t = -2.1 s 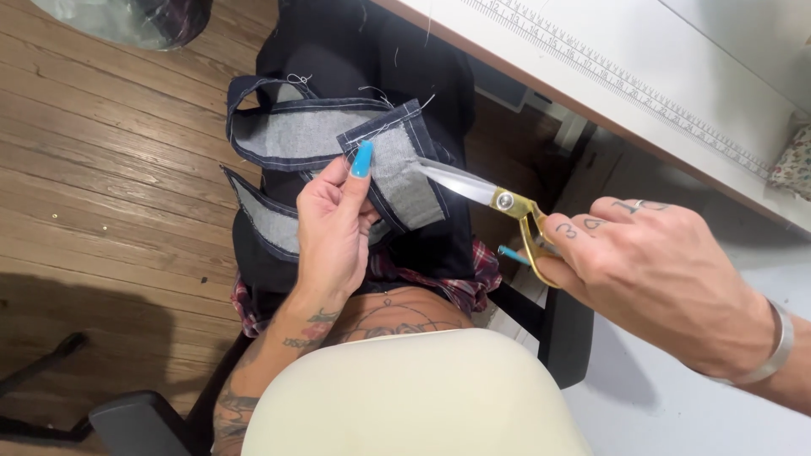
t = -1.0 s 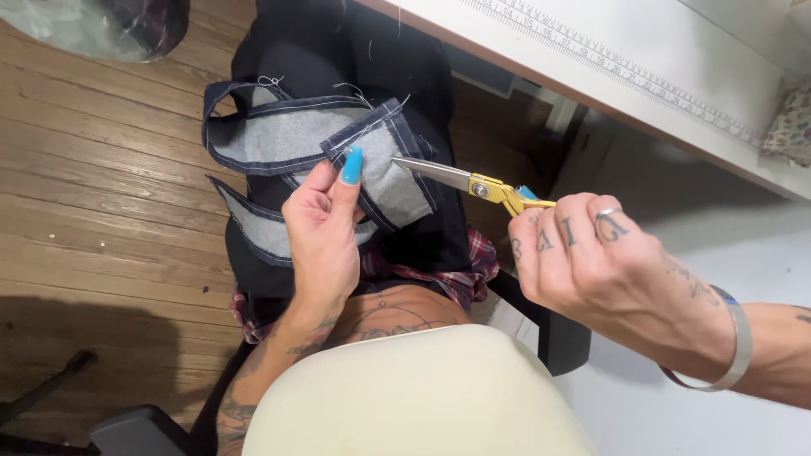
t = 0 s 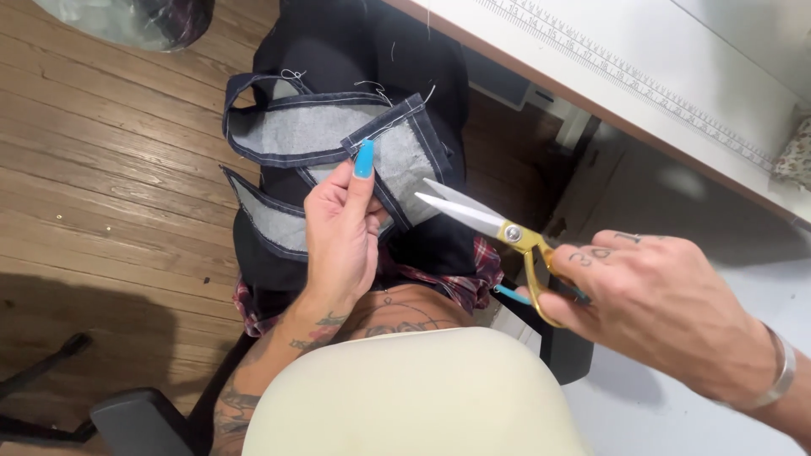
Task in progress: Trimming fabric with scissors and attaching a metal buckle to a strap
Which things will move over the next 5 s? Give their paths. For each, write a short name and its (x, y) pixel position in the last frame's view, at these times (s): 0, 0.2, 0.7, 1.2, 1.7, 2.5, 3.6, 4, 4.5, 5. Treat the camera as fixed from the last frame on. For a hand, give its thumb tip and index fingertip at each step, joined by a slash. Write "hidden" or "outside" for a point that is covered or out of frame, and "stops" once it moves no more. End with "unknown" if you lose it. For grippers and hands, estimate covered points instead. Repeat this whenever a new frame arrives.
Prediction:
gold-handled scissors: (511, 233) (505, 233) (498, 226) (492, 219) (501, 220) (506, 215) (484, 217) (485, 212) (484, 206) (474, 213)
denim strap: (342, 152) (345, 152) (350, 153) (353, 151) (357, 147) (361, 147) (355, 147) (350, 146) stops
left hand: (367, 159)/(366, 198) (370, 166)/(383, 196) (380, 168)/(385, 203) (405, 176)/(400, 189) (397, 168)/(410, 170) (401, 169)/(409, 179) (396, 163)/(389, 160) (383, 155)/(391, 166) (393, 160)/(389, 151) (391, 169)/(389, 154)
right hand: (545, 286)/(582, 280) (532, 291)/(579, 286) (529, 286)/(577, 287) (519, 284)/(567, 279) (532, 274)/(576, 283) (534, 275)/(575, 280) (526, 271)/(546, 279) (508, 266)/(548, 277) (542, 256)/(552, 282) (498, 278)/(553, 281)

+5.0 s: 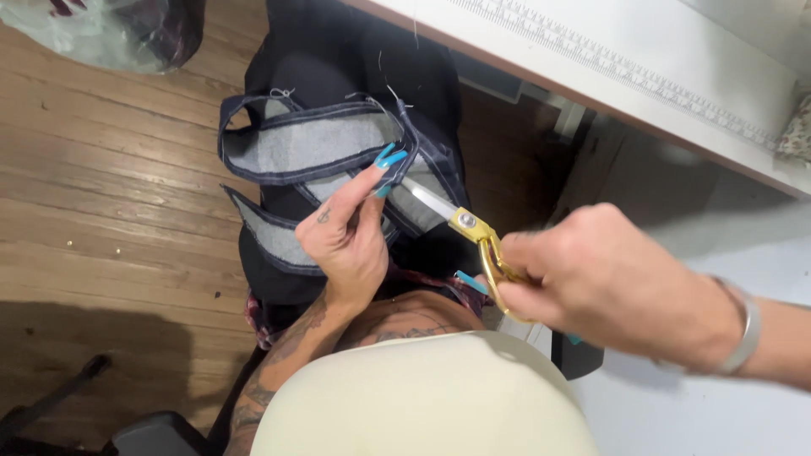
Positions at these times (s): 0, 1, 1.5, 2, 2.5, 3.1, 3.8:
gold-handled scissors: (466, 222) (459, 200) (464, 203) (493, 159) (414, 139) (477, 219) (470, 199)
denim strap: (336, 161) (326, 158) (322, 161) (340, 153) (320, 165) (315, 167) (324, 165)
left hand: (380, 184)/(377, 170) (366, 190)/(366, 174) (361, 177)/(353, 161) (333, 171)/(329, 165) (342, 157)/(346, 150) (328, 154)/(338, 142) (334, 157)/(343, 142)
right hand: (495, 285)/(550, 286) (496, 227)/(524, 250) (497, 259)/(545, 255) (434, 211)/(462, 132) (422, 199)/(430, 164) (521, 269)/(551, 269) (511, 238)/(558, 258)

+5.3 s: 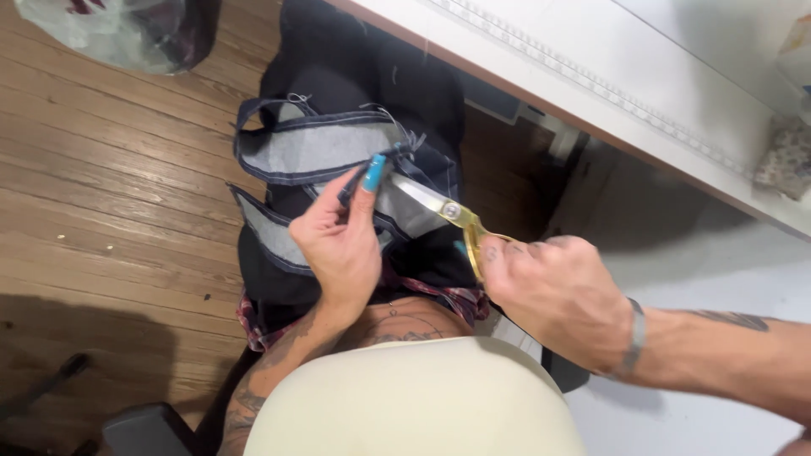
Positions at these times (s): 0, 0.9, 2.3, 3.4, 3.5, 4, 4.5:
gold-handled scissors: (451, 210) (573, 4) hidden (543, 16) stops
denim strap: (348, 167) (336, 179) (320, 163) stops
metal buckle: hidden hidden outside (308, 266) (314, 227) (351, 193) (322, 218)
left hand: (375, 181)/(371, 165) (317, 165)/(283, 140) (168, 166)/(142, 89) (303, 239)/(317, 269) (296, 221)/(316, 248) (301, 172)/(356, 191) (273, 165)/(336, 202)
right hand: (510, 262)/(513, 270) (586, 61)/(620, 52) outside (304, 293)/(313, 234) (333, 234)/(347, 206) (366, 163)/(374, 196) (324, 180)/(353, 215)

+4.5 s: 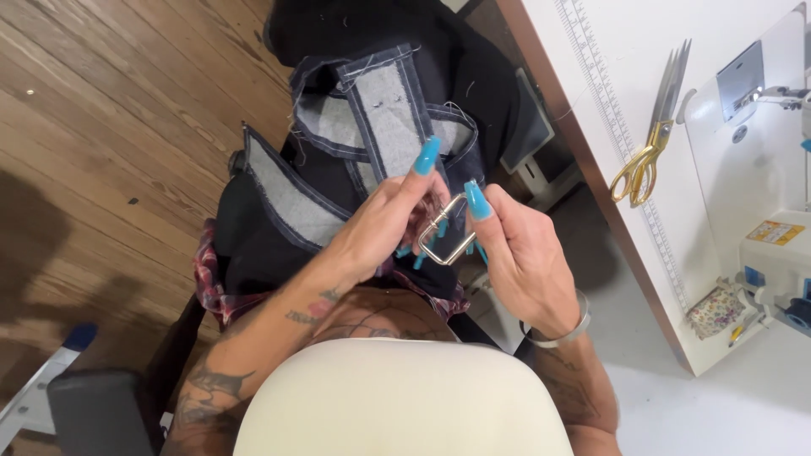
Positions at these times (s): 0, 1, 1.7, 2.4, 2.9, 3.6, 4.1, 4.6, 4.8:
denim strap: (380, 139) (380, 139) (374, 146) (383, 121) stops
metal buckle: (446, 228) (409, 182) (345, 135) (547, 260) (639, 438) (492, 322) (447, 260) (448, 177) (470, 106)
left hand: (428, 157)/(450, 213) (369, 134)/(359, 188) (302, 64)/(316, 135) (572, 255)/(501, 230) outside/(651, 435) (526, 382)/(498, 353) (442, 309)/(419, 285) (443, 279)/(441, 222) (431, 167)/(408, 67)
right hand: (480, 200)/(479, 240) (448, 149)/(440, 190) (420, 130)/(454, 97) (603, 228)/(511, 180) (596, 409)/(570, 330) (481, 281)/(460, 326) (464, 226)/(472, 281) (433, 193)/(401, 193) (463, 91)/(455, 139)

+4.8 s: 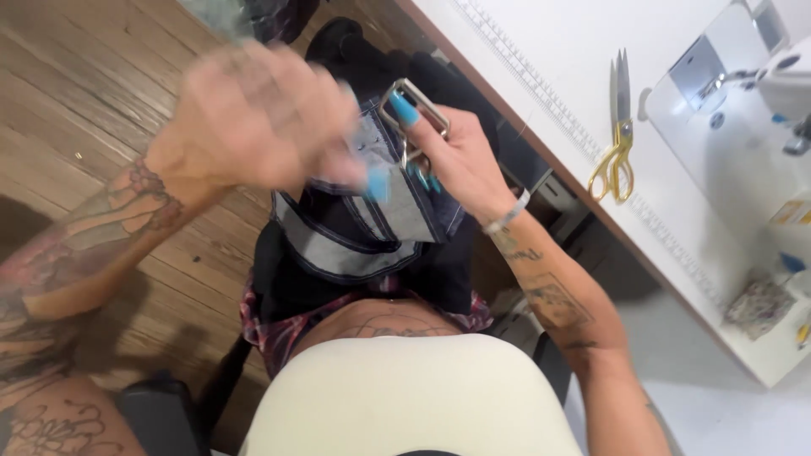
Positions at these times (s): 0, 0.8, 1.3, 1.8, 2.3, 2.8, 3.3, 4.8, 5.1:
denim strap: (380, 209) (380, 209) (380, 209) (356, 200) (353, 196) (365, 197) (369, 199) (378, 206) (374, 207)
metal buckle: (413, 124) (355, 78) (372, 94) (302, 74) (303, 97) (345, 112) (362, 138) (383, 152) (380, 149)
left hand: (361, 169)/(339, 101) (358, 113)/(339, 138) (353, 72)/(325, 103) (296, 54)/(275, 73) (303, 74)/(266, 93) (343, 96)/(316, 111) (366, 123)/(333, 126) (386, 140)/(362, 142) (378, 139)/(355, 140)
right hand: (401, 113)/(410, 153) (345, 64)/(376, 109) (379, 90)/(368, 99) (350, 129)/(384, 109) (370, 134)/(378, 123) (377, 140)/(378, 133) (378, 143)/(370, 130) (399, 156)/(401, 136) (406, 146)/(400, 126)

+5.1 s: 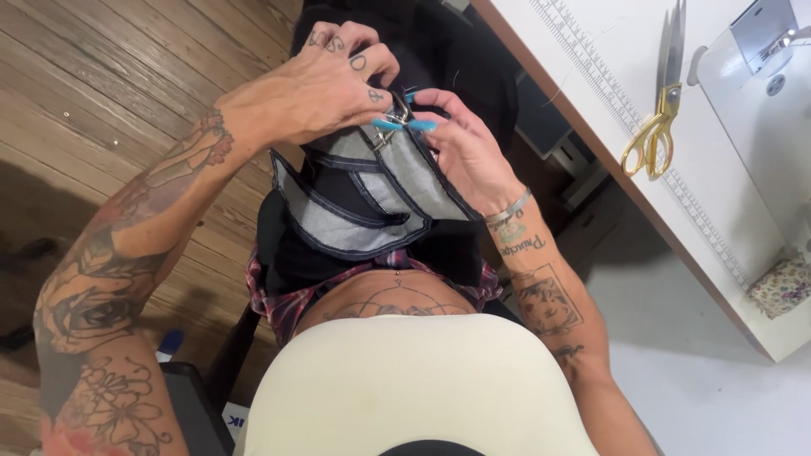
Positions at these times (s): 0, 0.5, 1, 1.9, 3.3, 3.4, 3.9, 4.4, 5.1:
denim strap: (384, 187) (380, 187) (372, 182) (337, 213) (110, 341) (82, 367) (122, 314) (96, 292) (94, 284)
metal buckle: (392, 125) (378, 120) (363, 114) (317, 129) (69, 270) (37, 290) (57, 258) (43, 255) (44, 258)
left hand: (390, 115)/(364, 114) (376, 110)/(354, 79) (367, 99)/(339, 103) (336, 110)/(299, 106) outside outside (52, 255)/(59, 280) (44, 270)/(55, 289) (38, 281)/(47, 291)
right hand: (421, 123)/(415, 100) (419, 103)/(439, 82) (415, 120)/(435, 109) (352, 130)/(347, 111) (44, 254)/(59, 245) (42, 258)/(60, 249) (153, 257)/(159, 236) (121, 187)/(90, 164) (202, 207)/(160, 206)

